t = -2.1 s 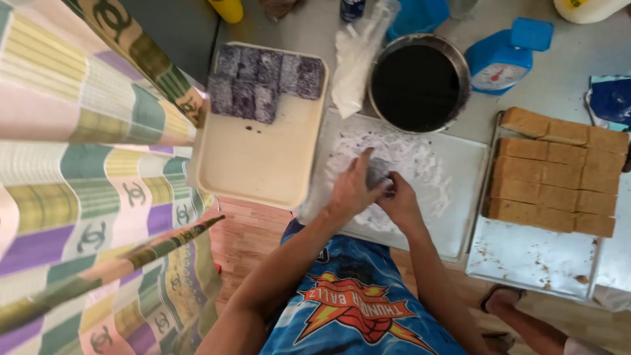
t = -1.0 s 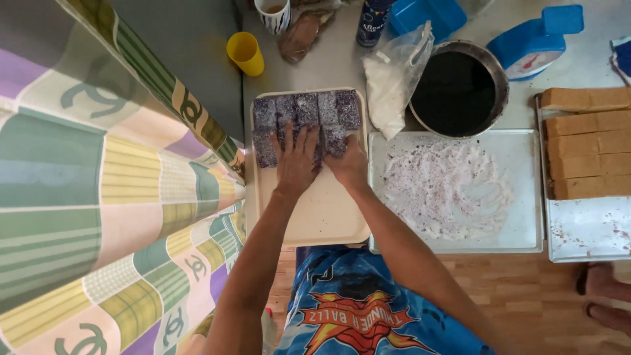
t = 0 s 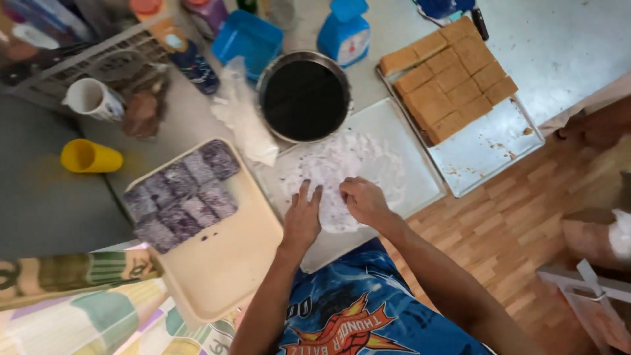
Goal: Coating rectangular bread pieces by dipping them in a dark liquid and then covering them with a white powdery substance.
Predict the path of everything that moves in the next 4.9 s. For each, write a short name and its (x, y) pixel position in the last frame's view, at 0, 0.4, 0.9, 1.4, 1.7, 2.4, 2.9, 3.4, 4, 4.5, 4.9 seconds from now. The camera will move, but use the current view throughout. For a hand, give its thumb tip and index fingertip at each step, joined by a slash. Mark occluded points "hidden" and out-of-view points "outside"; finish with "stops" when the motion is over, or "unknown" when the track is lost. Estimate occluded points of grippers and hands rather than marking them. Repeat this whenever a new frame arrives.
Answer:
rectangular bread piece: (435, 112) (435, 112) (435, 112) (440, 111) (415, 115) (288, 98) (286, 98) (281, 92) (281, 96) (287, 98) (286, 101)
rectangular bread piece: (447, 128) (447, 128) (446, 137) (456, 146) (451, 140) (316, 87) (316, 86) (317, 83) (314, 89) stops
left hand: (315, 214)/(319, 187) (344, 192)/(339, 180) (427, 133)/(422, 112) (448, 130)/(439, 119) (422, 127)/(405, 110) (300, 114)/(286, 103) (296, 109)/(282, 106) (299, 108)/(274, 87) (298, 117)/(274, 97) (285, 107)/(277, 106) (293, 111)/(276, 102)
right hand: (347, 192)/(344, 199) (429, 148)/(438, 125) (450, 149)/(452, 124) (464, 158)/(469, 136) (459, 150)/(465, 136) (318, 101)/(332, 89) (317, 102)/(326, 94) (314, 94)/(329, 86) (313, 105)/(329, 92) (313, 98)/(328, 96) (310, 110)/(323, 98)

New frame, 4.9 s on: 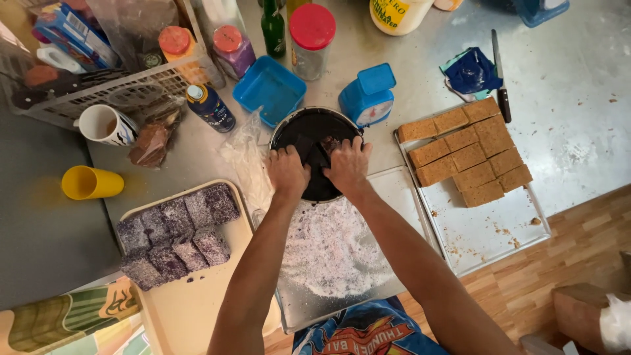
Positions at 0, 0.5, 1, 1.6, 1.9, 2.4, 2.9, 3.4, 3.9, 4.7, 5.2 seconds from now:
rectangular bread piece: (302, 151) (300, 152) (303, 152) (307, 138) (308, 141) (308, 151) (311, 235) (323, 241) (323, 241) (323, 243) (301, 242)
rectangular bread piece: (330, 147) (325, 151) (335, 143) (344, 123) (351, 120) (347, 142) (348, 226) (348, 231) stops
left hand: (307, 165)/(291, 152) (307, 161)/(291, 154) (314, 168)/(292, 162) (313, 156)/(299, 149) (316, 162)/(295, 139) (321, 170)/(295, 149) (330, 252)/(304, 245) (313, 274)/(298, 243) (328, 292)/(319, 267) (312, 255)/(311, 240) (306, 250)/(293, 237)
right hand: (324, 167)/(339, 159) (322, 167)/(340, 154) (330, 151)/(349, 153) (346, 140)/(366, 136) (355, 139)/(371, 132) (352, 152)/(357, 148) (357, 230)/(359, 228) (377, 291)/(377, 255) (341, 292)/(348, 262) (346, 250)/(347, 237) (320, 279)/(328, 258)

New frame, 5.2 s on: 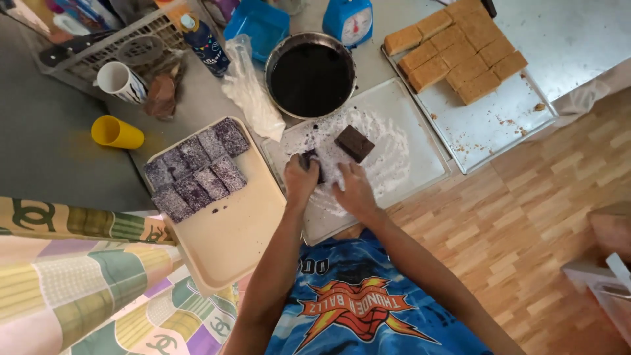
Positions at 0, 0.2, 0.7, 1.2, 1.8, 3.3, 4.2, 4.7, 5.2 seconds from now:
rectangular bread piece: (312, 166) (311, 167) (315, 168) (316, 168) (317, 164) (327, 170) (329, 177) stops
clear plastic bag of white powder: (250, 91) (250, 91) (250, 91) (250, 91) (250, 91) (252, 95) (271, 121) (293, 177) (285, 187)
left hand: (316, 162)/(303, 156) (312, 171)/(297, 159) (305, 182)/(298, 166) (306, 179)/(304, 163) (331, 169)/(305, 140) (325, 170)/(320, 160) (268, 169)/(271, 152) (292, 196)/(269, 192) (286, 207)/(267, 198)
right hand: (333, 185)/(337, 165) (335, 185)/(330, 161) (329, 204)/(342, 163) (328, 162)/(329, 155) (349, 184)/(349, 168) (248, 33)/(268, 58) (335, 55)/(346, 51) (359, 129)/(352, 124) (358, 143)/(349, 141)

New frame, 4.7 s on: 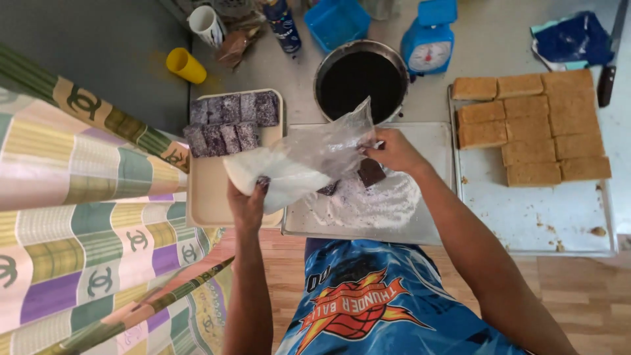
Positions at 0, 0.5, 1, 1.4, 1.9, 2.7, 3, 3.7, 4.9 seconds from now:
rectangular bread piece: (371, 172) (371, 172) (371, 172) (371, 172) (371, 172) (371, 172) (368, 164) (397, 164) (397, 164)
clear plastic bag of white powder: (299, 166) (286, 170) (285, 173) (287, 169) (297, 108) (274, 45) stops
left hand: (266, 179)/(250, 166) (250, 185)/(237, 170) (243, 184)/(234, 167) (250, 178)/(247, 172) (280, 176)/(289, 161) (292, 166)/(293, 151) (324, 185)/(314, 148) (316, 186)/(308, 164) (318, 178)/(305, 151)
right hand: (362, 152)/(359, 144) (355, 165)/(349, 159) (354, 162)/(348, 155) (323, 154)/(320, 158) (250, 62)/(248, 71) (293, 45)/(292, 39) (355, 173)/(370, 142) (329, 198)/(340, 166) (335, 200)/(347, 165)

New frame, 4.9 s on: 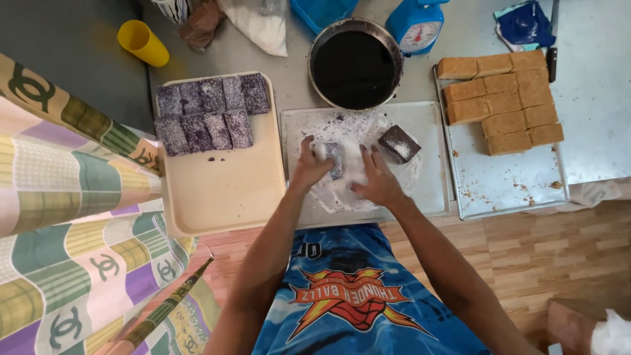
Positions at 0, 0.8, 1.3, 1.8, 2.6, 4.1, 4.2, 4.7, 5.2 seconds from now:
rectangular bread piece: (332, 161) (332, 164) (330, 163) (324, 165) (333, 155) (256, 122) (255, 122) (258, 126) (260, 127)
left hand: (339, 163)/(314, 136) (336, 179)/(329, 156) (324, 154)/(315, 155) (316, 153)/(317, 164) (338, 169)/(316, 138) (236, 152)/(220, 137) (244, 152)/(224, 123) (244, 151)/(238, 110) (246, 152)/(238, 111)
right hand: (350, 185)/(361, 147) (343, 153)/(340, 150) (357, 169)/(355, 139) (355, 154)/(358, 147) (361, 167)/(359, 148) (259, 115)/(266, 99) (262, 113)/(265, 98) (266, 119)/(264, 100) (272, 119)/(271, 98)

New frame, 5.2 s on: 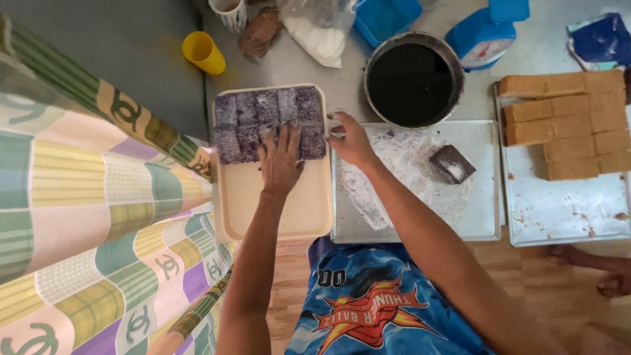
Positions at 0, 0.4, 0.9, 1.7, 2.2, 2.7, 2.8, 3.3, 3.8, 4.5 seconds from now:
rectangular bread piece: (452, 165) (447, 158) (405, 176) (374, 198) (374, 202) (379, 186) (376, 188) (387, 184) (383, 192) (383, 191)
left hand: (300, 165)/(297, 127) (382, 194)/(378, 169) (417, 178)/(406, 177) (386, 194)/(369, 197) (385, 194)/(371, 200) (381, 179)/(373, 181) (381, 184)/(371, 181) (409, 191)/(367, 180) (416, 200)/(364, 190) (405, 201)/(360, 183)
right hand: (329, 135)/(329, 114) (440, 172)/(462, 144) (421, 195)/(421, 163) (379, 166)/(368, 154) (411, 211)/(392, 176) (399, 182)/(393, 173) (405, 173)/(394, 167) (428, 196)/(407, 153) (397, 168)/(391, 156) (380, 167)/(367, 150)

